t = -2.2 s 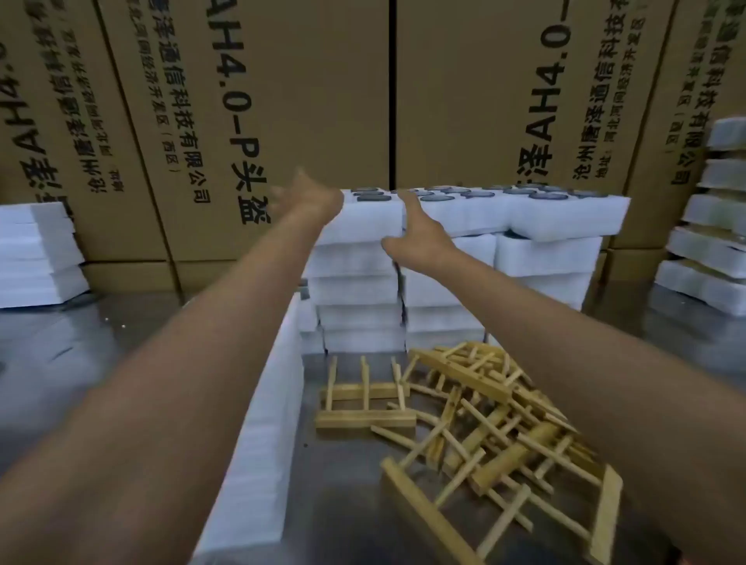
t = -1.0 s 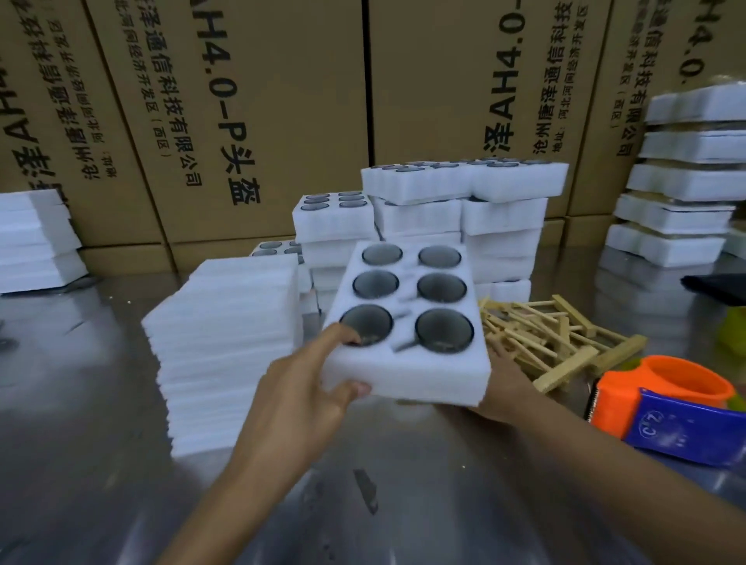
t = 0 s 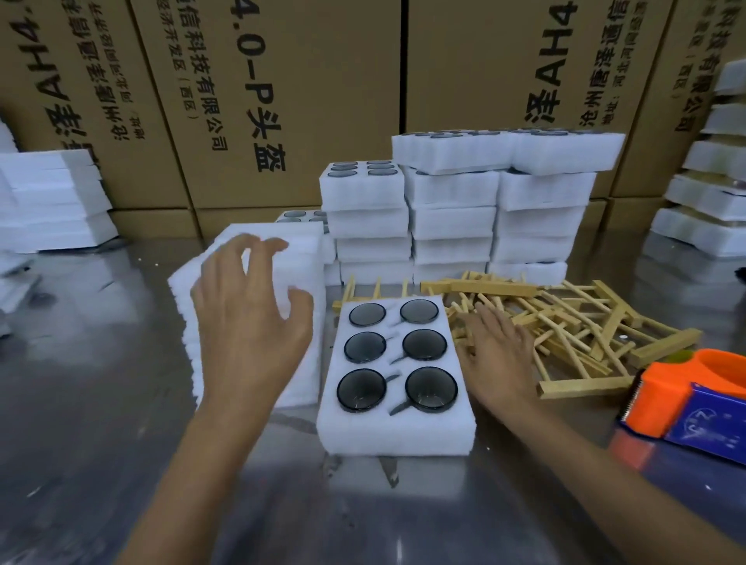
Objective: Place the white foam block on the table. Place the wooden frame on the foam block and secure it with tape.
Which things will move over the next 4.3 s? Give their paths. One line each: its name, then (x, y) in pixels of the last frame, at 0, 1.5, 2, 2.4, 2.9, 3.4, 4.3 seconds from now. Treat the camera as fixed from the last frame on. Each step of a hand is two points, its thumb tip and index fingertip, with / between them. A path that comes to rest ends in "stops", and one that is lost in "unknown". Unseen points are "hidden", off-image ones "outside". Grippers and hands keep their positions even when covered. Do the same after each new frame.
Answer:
white foam block with six cups: (396, 373) (396, 373) (396, 373) (396, 373) (396, 373) (448, 451) (533, 450)
thin white foam sheet: hidden (420, 339) (421, 348) (423, 361) (425, 388) (449, 379) (503, 362)
three-peg wooden frame: hidden hidden hidden (559, 263) (426, 362) (440, 364) (491, 352)
left hand: (290, 291)/(278, 249) (483, 404)/(447, 398) (377, 356)/(342, 339) (371, 370)/(375, 360) (382, 390)/(358, 347) (421, 336)/(413, 326) (462, 306)/(439, 269)
right hand: (458, 340)/(461, 309) (467, 349)/(464, 327) (475, 350)/(468, 333) (567, 290)/(555, 269) (409, 349)/(413, 310) (493, 334)/(470, 351) outside

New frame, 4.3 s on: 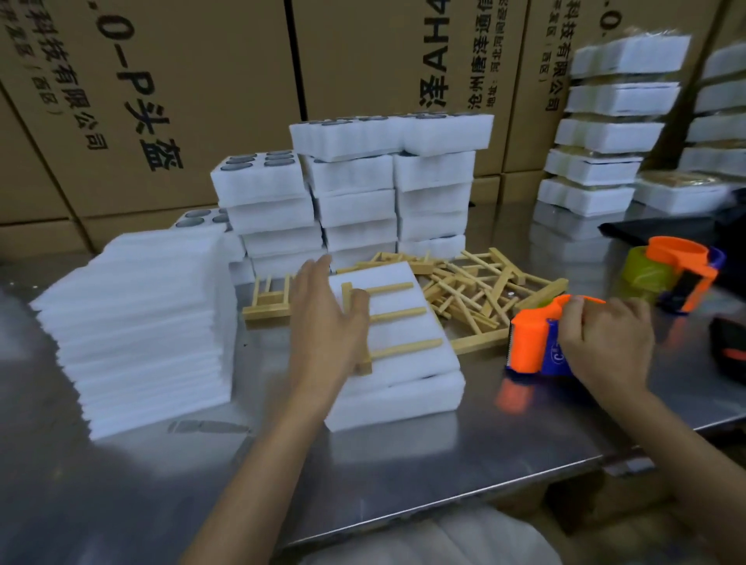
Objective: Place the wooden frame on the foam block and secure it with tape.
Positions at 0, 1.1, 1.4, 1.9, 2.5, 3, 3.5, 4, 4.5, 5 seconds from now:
orange and blue tape dispenser: (557, 338) (481, 267) (463, 271) (515, 259) (532, 272) (513, 283) (482, 270) (479, 275) (464, 290) (470, 298)
left hand: (353, 285)/(331, 253) (416, 249)/(398, 223) (367, 247)/(348, 228) (247, 238)/(240, 221) (330, 247)/(332, 250) (330, 240)/(301, 282) (326, 287)/(288, 317) (318, 301)/(282, 318) (323, 322)/(300, 335) (337, 343)/(325, 311)
right hand: (588, 299)/(593, 336) (526, 201)/(502, 251) (473, 214)/(480, 246) (543, 209)/(541, 247) (564, 213)/(534, 257) (506, 225)/(511, 245) (449, 219)/(473, 235) (446, 230)/(469, 244) (430, 240)/(457, 256) (437, 248)/(456, 268)

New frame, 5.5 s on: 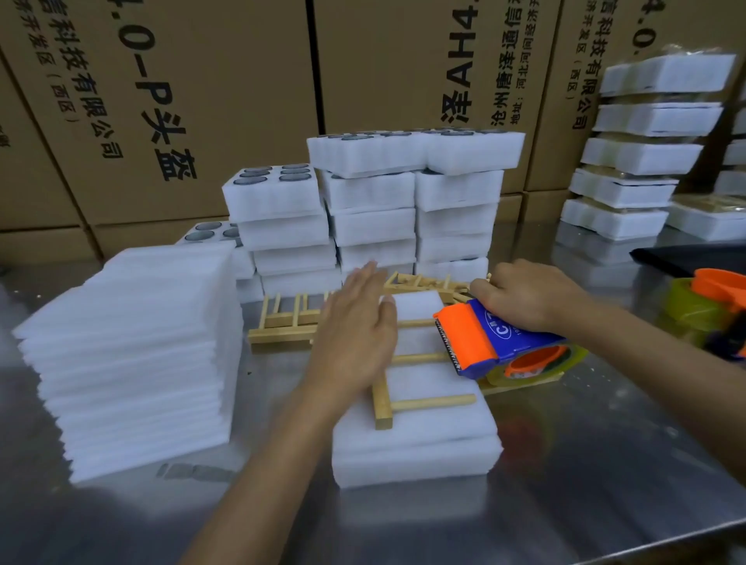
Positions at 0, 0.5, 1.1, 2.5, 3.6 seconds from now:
orange and blue tape dispenser: (507, 340) (625, 344) (666, 362) (677, 385) (719, 400)
left hand: (385, 296)/(387, 265) (410, 318)/(388, 299) (570, 328)/(553, 342) (565, 319)/(570, 328) (368, 292)/(366, 271)
right hand: (465, 278)/(486, 299) (574, 282)/(591, 300) (608, 298)/(640, 323) (693, 363)/(716, 406) (513, 358)/(546, 364)

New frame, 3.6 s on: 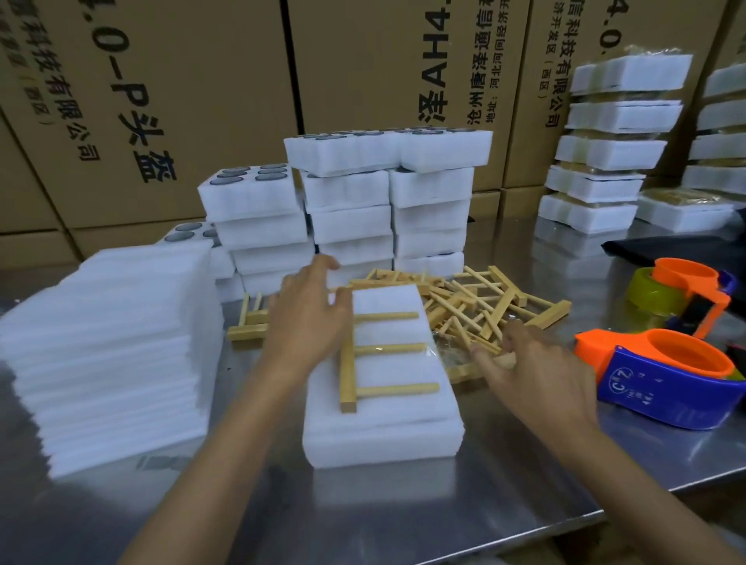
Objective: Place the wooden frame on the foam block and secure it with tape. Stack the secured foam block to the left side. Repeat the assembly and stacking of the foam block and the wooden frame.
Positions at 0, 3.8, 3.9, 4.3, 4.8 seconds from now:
white foam block with six cups: (192, 235) hidden (184, 228) (103, 141) (250, 157)
right hand: (479, 345)/(509, 350) (255, 319)/(239, 327) (256, 319)/(237, 327) (259, 321)/(237, 331) (337, 272)/(319, 278)

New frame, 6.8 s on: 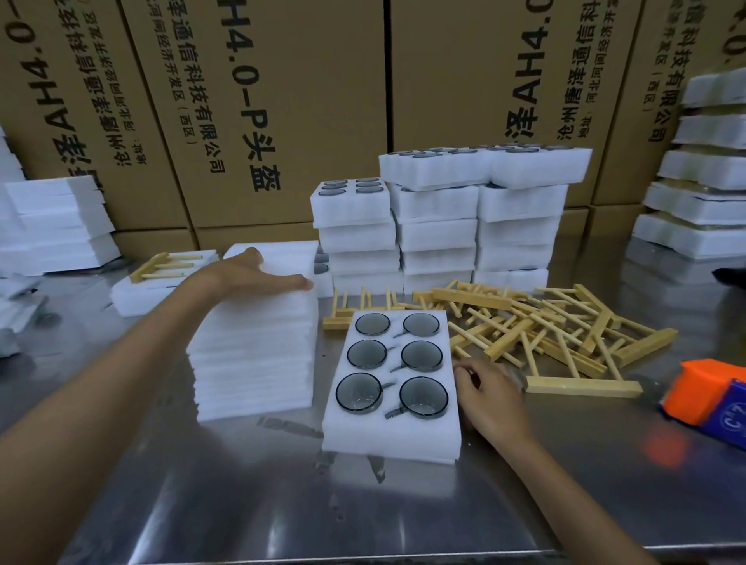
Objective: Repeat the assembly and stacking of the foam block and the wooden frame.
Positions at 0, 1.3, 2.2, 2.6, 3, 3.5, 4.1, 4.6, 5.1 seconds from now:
orange and blue tape dispenser: (711, 400) (711, 400) (711, 400) (711, 400) outside (728, 363) (587, 320) (539, 315) (615, 315)
thin white foam sheet: (266, 277) (401, 368) (449, 375) (447, 370) (455, 367) stops
three-peg wooden frame: hidden hidden (437, 325) (424, 347) (426, 346) stops
left hand: (311, 278)/(260, 263) (387, 358)/(362, 328) (418, 373)/(397, 340) (410, 346)/(400, 338) (407, 339)/(379, 326) (481, 307)/(492, 283) (497, 316)/(516, 298) (458, 297)/(474, 292) (290, 271)/(292, 275)
right hand: (463, 366)/(450, 365) (486, 376)/(482, 365) (479, 344)/(463, 343) (455, 373)/(446, 365) (700, 348)/(731, 360) outside (606, 243)/(608, 304) (543, 245)/(556, 277) (593, 249)/(618, 278)

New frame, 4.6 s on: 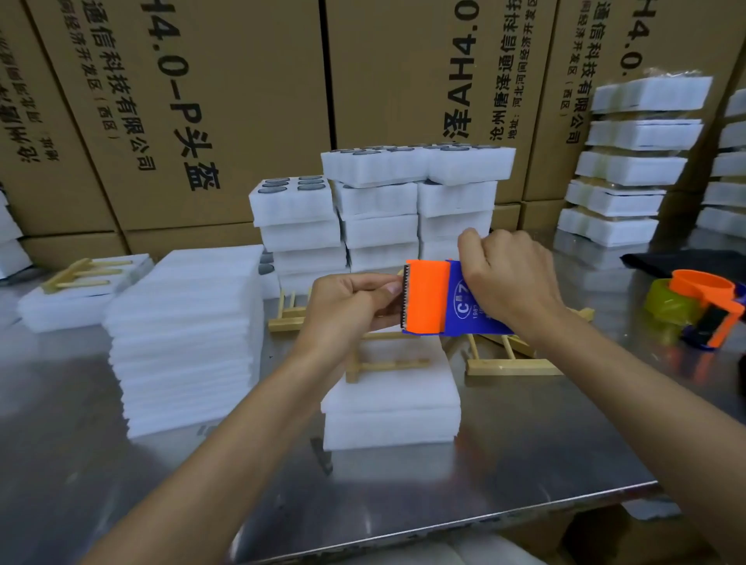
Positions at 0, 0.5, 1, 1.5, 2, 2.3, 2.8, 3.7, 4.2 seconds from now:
orange and blue tape dispenser: (457, 298) (531, 296) (549, 325) (545, 333) (560, 339) (567, 340) (575, 345) (612, 365) (607, 362)
left hand: (394, 288)/(408, 282) (224, 271)/(226, 274) (290, 338)/(288, 314) (337, 368)/(315, 335) (327, 315)/(313, 275) (485, 314)/(492, 313) (488, 327)/(485, 344) (495, 343)/(493, 320) (543, 347)/(538, 349)
right hand: (467, 236)/(481, 265) (515, 239)/(537, 265) (509, 271)/(538, 287) (507, 282)/(538, 297) (522, 290)/(545, 297) (529, 288)/(557, 303) (527, 295)/(553, 309) (578, 316)/(596, 310) (594, 308)/(595, 296)

